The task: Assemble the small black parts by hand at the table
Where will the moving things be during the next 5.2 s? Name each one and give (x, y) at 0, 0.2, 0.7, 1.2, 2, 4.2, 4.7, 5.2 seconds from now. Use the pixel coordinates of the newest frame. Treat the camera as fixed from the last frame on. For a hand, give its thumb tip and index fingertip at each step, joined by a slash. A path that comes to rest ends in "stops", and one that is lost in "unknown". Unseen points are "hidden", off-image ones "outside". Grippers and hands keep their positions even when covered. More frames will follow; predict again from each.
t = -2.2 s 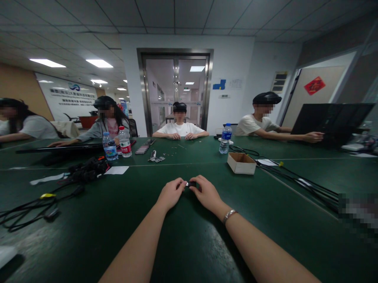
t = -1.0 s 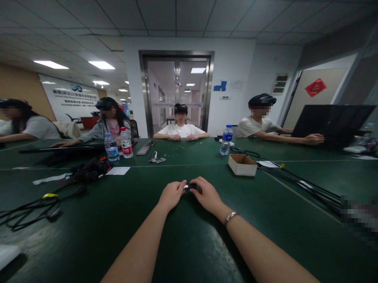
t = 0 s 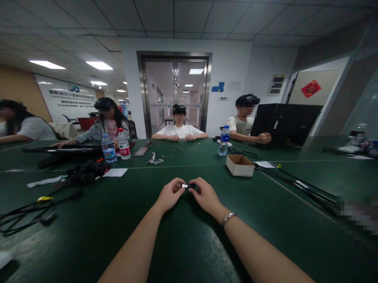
small black plastic part: (192, 186) (192, 187) (191, 187) (192, 187) (194, 189) hidden hidden (288, 194)
left hand: (184, 189)/(185, 185) (184, 186)/(184, 188) (184, 183)/(183, 193) (187, 189)/(186, 186) (186, 187)/(185, 191) unknown
right hand: (191, 189)/(188, 185) (191, 190)/(188, 186) (190, 190)/(188, 187) (190, 190)/(188, 187) (191, 193)/(189, 189) (283, 193)/(287, 197) (286, 191)/(286, 195) (284, 192)/(288, 192)

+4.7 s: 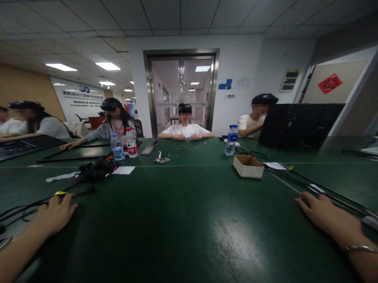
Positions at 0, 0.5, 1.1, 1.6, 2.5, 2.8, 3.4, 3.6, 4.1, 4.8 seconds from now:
small black plastic part: hidden (303, 199) (262, 186) stops
left hand: (72, 202)/(72, 197) (90, 190)/(93, 184) (134, 192)/(138, 189) (147, 192)/(152, 189) (187, 189)/(190, 181) (188, 187)/(189, 184) (188, 188)/(189, 183) (189, 188)/(189, 183) (190, 188)/(190, 184) (189, 184)/(188, 187)
right hand: (300, 195)/(300, 199) (297, 196)/(301, 196) (264, 189)/(267, 176) (282, 188)/(280, 179) (196, 192)/(193, 188) stops

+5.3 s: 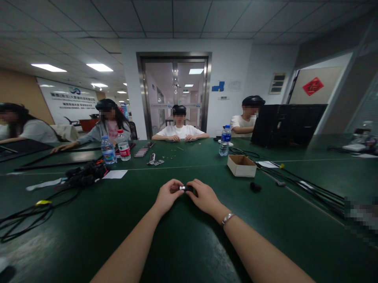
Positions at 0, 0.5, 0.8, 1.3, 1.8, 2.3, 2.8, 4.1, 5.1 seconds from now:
left hand: (184, 192)/(183, 186) (181, 185)/(181, 190) (182, 190)/(183, 185) (182, 190)/(184, 187) (183, 189)/(185, 187) (184, 190)/(185, 187) (183, 186)/(183, 190) (183, 188)/(185, 189) (181, 183)/(179, 196)

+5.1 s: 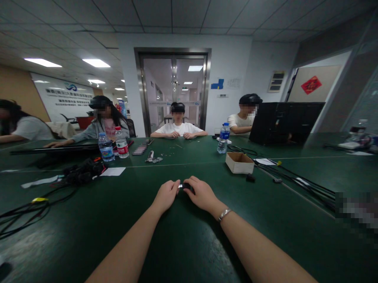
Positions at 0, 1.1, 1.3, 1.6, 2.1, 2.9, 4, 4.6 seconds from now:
left hand: (179, 180)/(177, 193) (180, 181)/(180, 188) (179, 180)/(177, 191) (178, 179)/(179, 183) (180, 181)/(180, 189) (181, 182)/(182, 186) (181, 183)/(181, 184) (180, 181)/(178, 190)

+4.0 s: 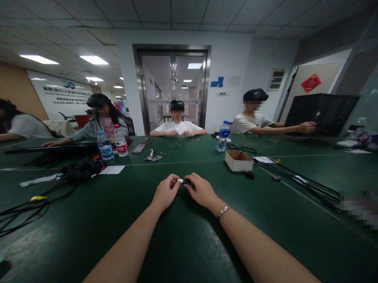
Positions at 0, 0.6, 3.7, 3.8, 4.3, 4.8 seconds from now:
right hand: (186, 185)/(184, 181) (185, 186)/(182, 180) (257, 175)/(261, 178) (249, 177)/(252, 179) (186, 178)/(187, 179) (200, 164)/(198, 172)

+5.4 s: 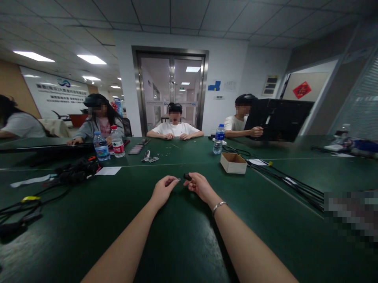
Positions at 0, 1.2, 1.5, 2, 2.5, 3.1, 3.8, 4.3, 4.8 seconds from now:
right hand: (188, 173)/(189, 177) (184, 176)/(184, 177) stops

